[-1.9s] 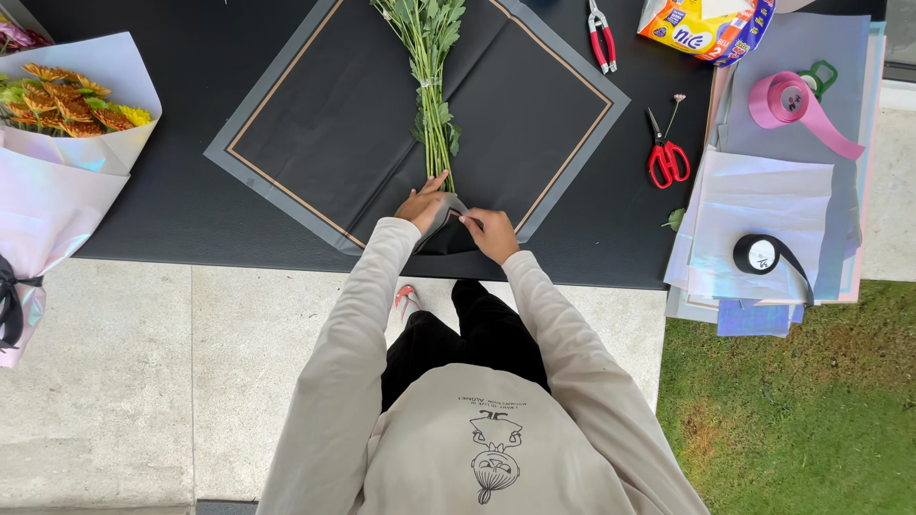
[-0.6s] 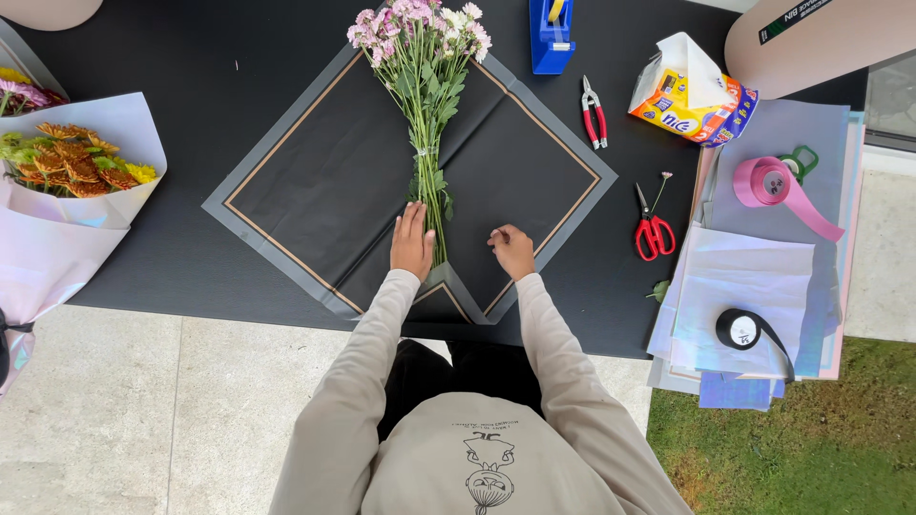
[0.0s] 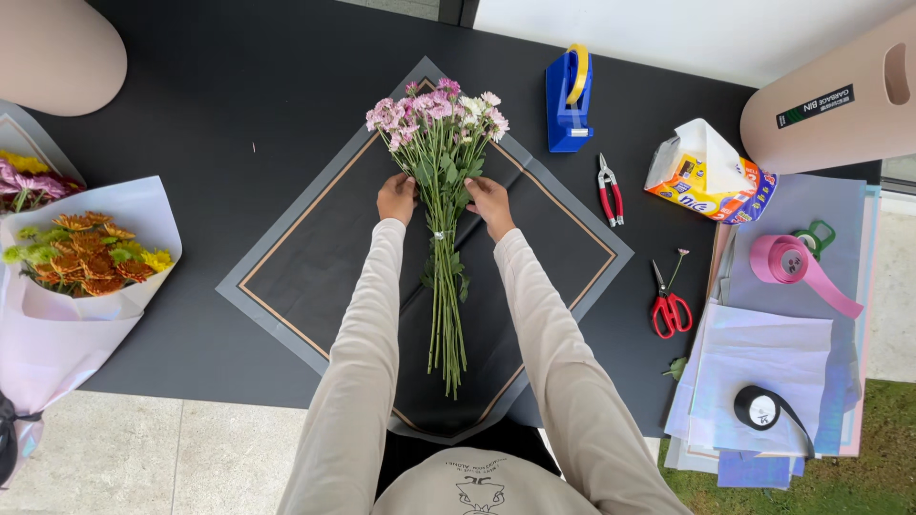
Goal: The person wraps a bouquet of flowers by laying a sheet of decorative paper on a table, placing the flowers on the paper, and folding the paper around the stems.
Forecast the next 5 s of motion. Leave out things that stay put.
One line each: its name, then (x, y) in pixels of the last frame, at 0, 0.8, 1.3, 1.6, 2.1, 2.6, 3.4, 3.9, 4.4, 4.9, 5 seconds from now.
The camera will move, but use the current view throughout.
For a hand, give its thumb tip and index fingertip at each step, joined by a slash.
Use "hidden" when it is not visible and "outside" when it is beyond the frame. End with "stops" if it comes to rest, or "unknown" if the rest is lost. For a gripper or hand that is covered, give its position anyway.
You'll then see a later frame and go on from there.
bunch of pink and white flowers: (439, 193) (443, 193) (444, 192) (446, 194) (441, 191) (442, 185) (445, 184) (444, 178) (443, 176) stops
left hand: (410, 178)/(406, 174) (418, 171)/(407, 163) (413, 174)/(405, 169) (419, 174)/(411, 181) (406, 161)/(399, 168) (396, 172)/(391, 171) (411, 178)/(408, 174) (417, 176)/(412, 168) (416, 172)/(407, 169) (413, 224)/(408, 206) (417, 271)/(418, 251)
right hand: (466, 178)/(471, 178) (458, 166)/(470, 156) (464, 164)/(480, 156) (461, 165)/(477, 158) (453, 166)/(483, 173) (464, 164)/(473, 161) (468, 166)/(471, 168) (464, 162)/(473, 158) (461, 162)/(472, 160) (496, 239)/(506, 224) (507, 281)/(516, 267)

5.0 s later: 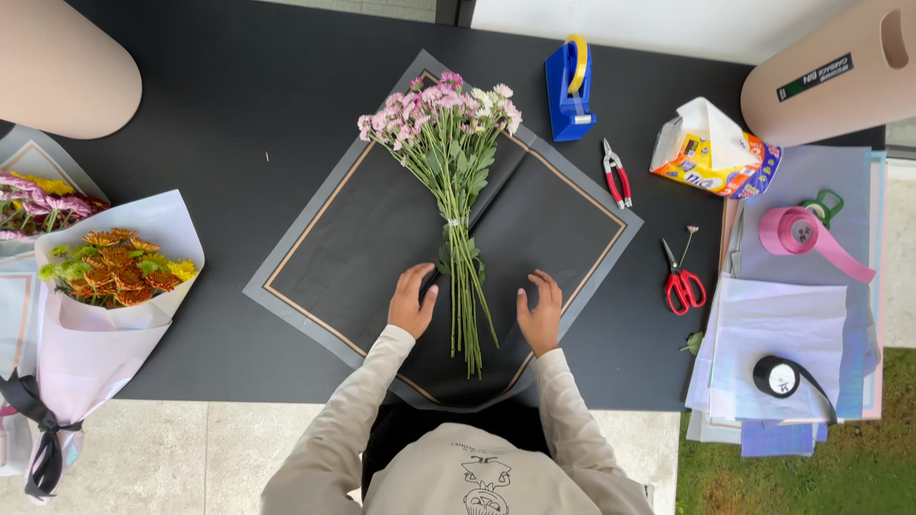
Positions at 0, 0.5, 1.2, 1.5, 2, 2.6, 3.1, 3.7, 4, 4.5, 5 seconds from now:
black wrapping paper with gold-lined border: (442, 243) (451, 281) (447, 297) (449, 278) (457, 268) (456, 266) (455, 262) (426, 266) (422, 253) (426, 262) (459, 265)
left hand: (434, 286)/(434, 266) (466, 450)/(463, 400) (470, 349)/(468, 348) (470, 334)/(465, 335) (488, 348)/(494, 325) (494, 347)/(490, 323) (494, 346)/(488, 323) (490, 341)/(491, 320) (480, 343)/(482, 318) (484, 328)/(480, 300) (479, 308)/(457, 295)
right hand: (522, 289)/(530, 274) (494, 454)/(482, 406) (490, 378)/(501, 363) (510, 364)/(515, 362) (502, 352)/(509, 357) (559, 326)/(594, 329) (536, 342)/(572, 340) (531, 337)/(530, 330) (456, 344)/(456, 321) (473, 348)/(469, 327) (563, 345)/(585, 332)

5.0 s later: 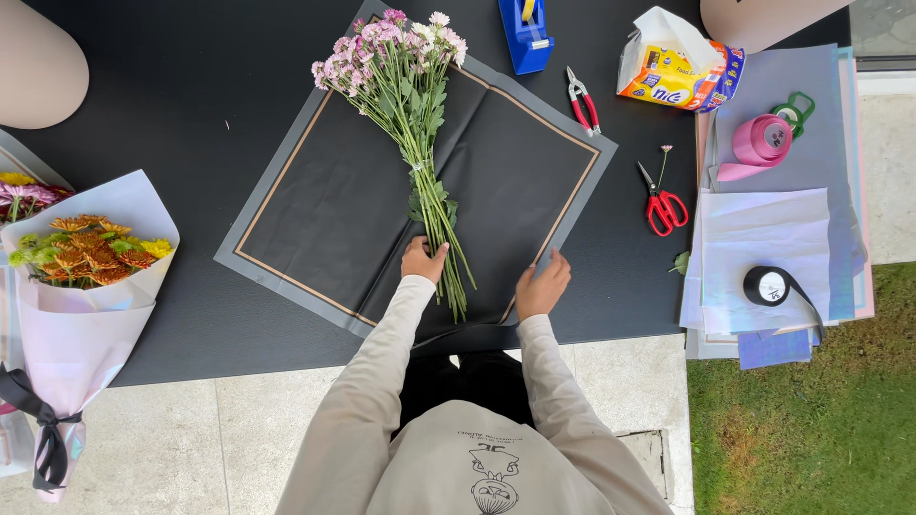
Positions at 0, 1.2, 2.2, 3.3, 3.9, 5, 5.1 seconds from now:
bunch of pink and white flowers: (408, 126) (392, 126) (416, 162) stops
left hand: (449, 244)/(426, 237) (441, 236)/(418, 224) (429, 279)/(443, 250) (447, 290)/(455, 283) (464, 295)/(467, 273) (458, 290)/(468, 269) (456, 286)/(466, 265)
right hand: (535, 267)/(554, 249) (482, 305)/(477, 270) (477, 318)/(473, 293) (459, 307)/(468, 310) (516, 276)/(541, 270) (508, 249)/(513, 247) (498, 256)/(502, 258)

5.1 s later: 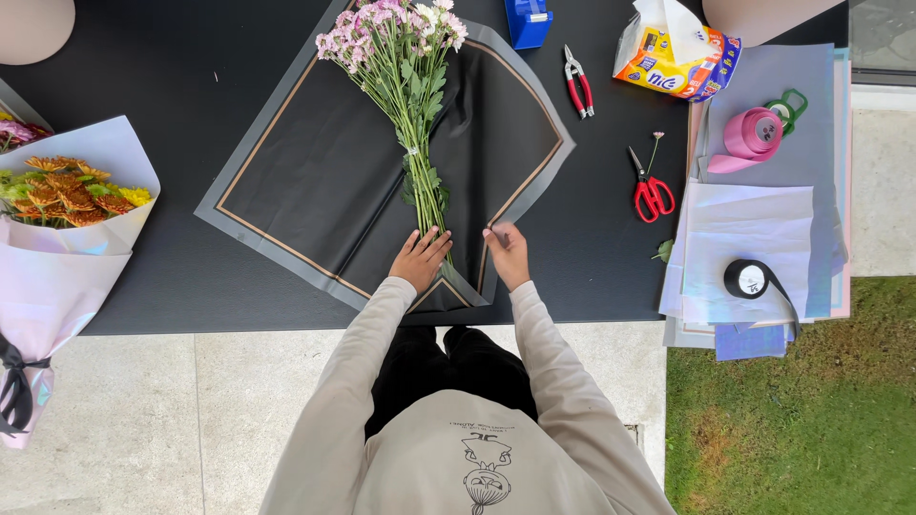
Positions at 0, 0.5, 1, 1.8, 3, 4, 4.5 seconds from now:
black wrapping paper with gold-lined border: (394, 169) (353, 170) (362, 162) (375, 157) (406, 168) (414, 176) (414, 177)
left hand: (442, 261)/(454, 239) (432, 263)/(431, 245) (435, 264)/(430, 249) (319, 78)/(320, 81) (388, 37)/(383, 39) (417, 12)/(399, 5) (402, 7)/(403, 8)
right hand: (485, 230)/(489, 233) (404, 247)/(406, 249) (418, 282)/(417, 247) (442, 273)/(431, 249) (510, 251)/(499, 233) (513, 260)/(500, 242) (513, 258)/(500, 241)

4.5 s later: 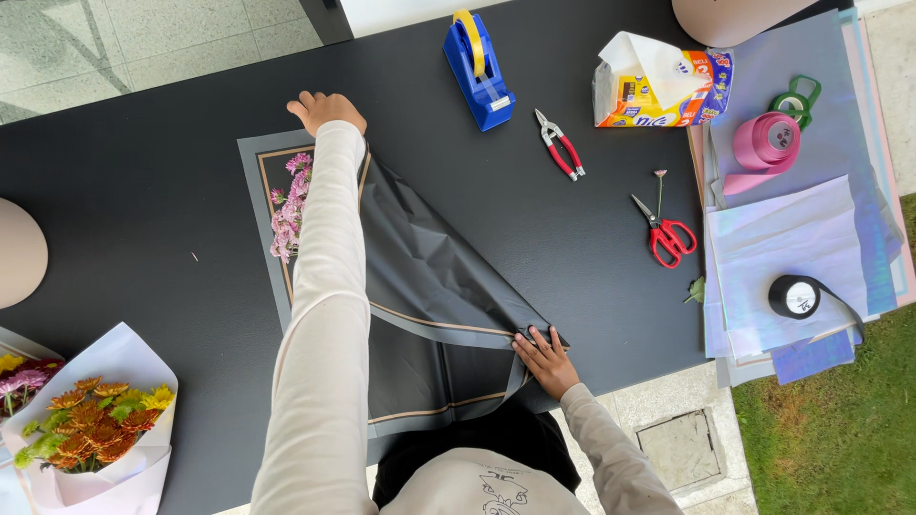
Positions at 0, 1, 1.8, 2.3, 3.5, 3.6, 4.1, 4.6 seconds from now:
black wrapping paper with gold-lined border: (405, 298) (399, 288) (405, 307) (395, 324) (385, 299) stops
left hand: (344, 129)/(345, 127) (502, 362)/(513, 317) (519, 392)/(531, 367) (461, 340)/(446, 318) (389, 302)/(365, 268) (385, 304)/(359, 271) (338, 232)/(336, 238) (383, 297)/(377, 284)
right hand: (529, 353)/(511, 341) (525, 355)/(512, 343) (534, 363)/(538, 365) (523, 375)/(517, 367) (487, 366)/(469, 347) (477, 358)/(466, 343) (464, 347)/(452, 327) (463, 347)/(447, 328)

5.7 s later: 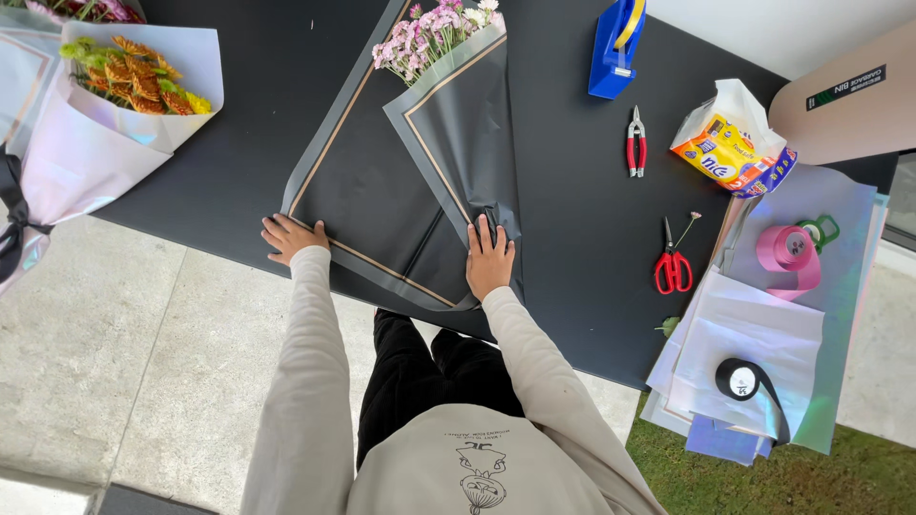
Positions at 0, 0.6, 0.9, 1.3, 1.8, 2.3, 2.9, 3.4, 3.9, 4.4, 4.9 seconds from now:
bunch of pink and white flowers: (429, 39) (429, 39) (429, 39) (429, 39) (429, 39) (429, 39) (429, 39) (429, 39) (449, 41) (469, 43) (486, 75)
black wrapping paper with gold-lined border: (422, 179) (455, 166) (478, 168) (490, 140) (504, 155) (506, 145) (510, 145) (478, 151) (456, 148) (445, 156) (412, 154)
left hand: (322, 224)/(277, 218) (387, 152)/(365, 124) (492, 100)/(466, 59) (544, 109)/(513, 69) (474, 84)/(471, 33) (525, 66)/(519, 66) (525, 69)/(521, 69) (493, 275)/(472, 276) (483, 299)/(457, 283) (421, 315)/(403, 301) (371, 317)/(352, 307)
right hand: (474, 252)/(469, 223) (469, 257)/(461, 232) (503, 240)/(507, 239) (514, 279)/(512, 294) (542, 278)/(540, 286) (549, 275)/(550, 283) (570, 278)/(569, 288) (542, 289)/(543, 296) (483, 286)/(483, 293) (499, 163)/(509, 152) (402, 25)/(408, 28)

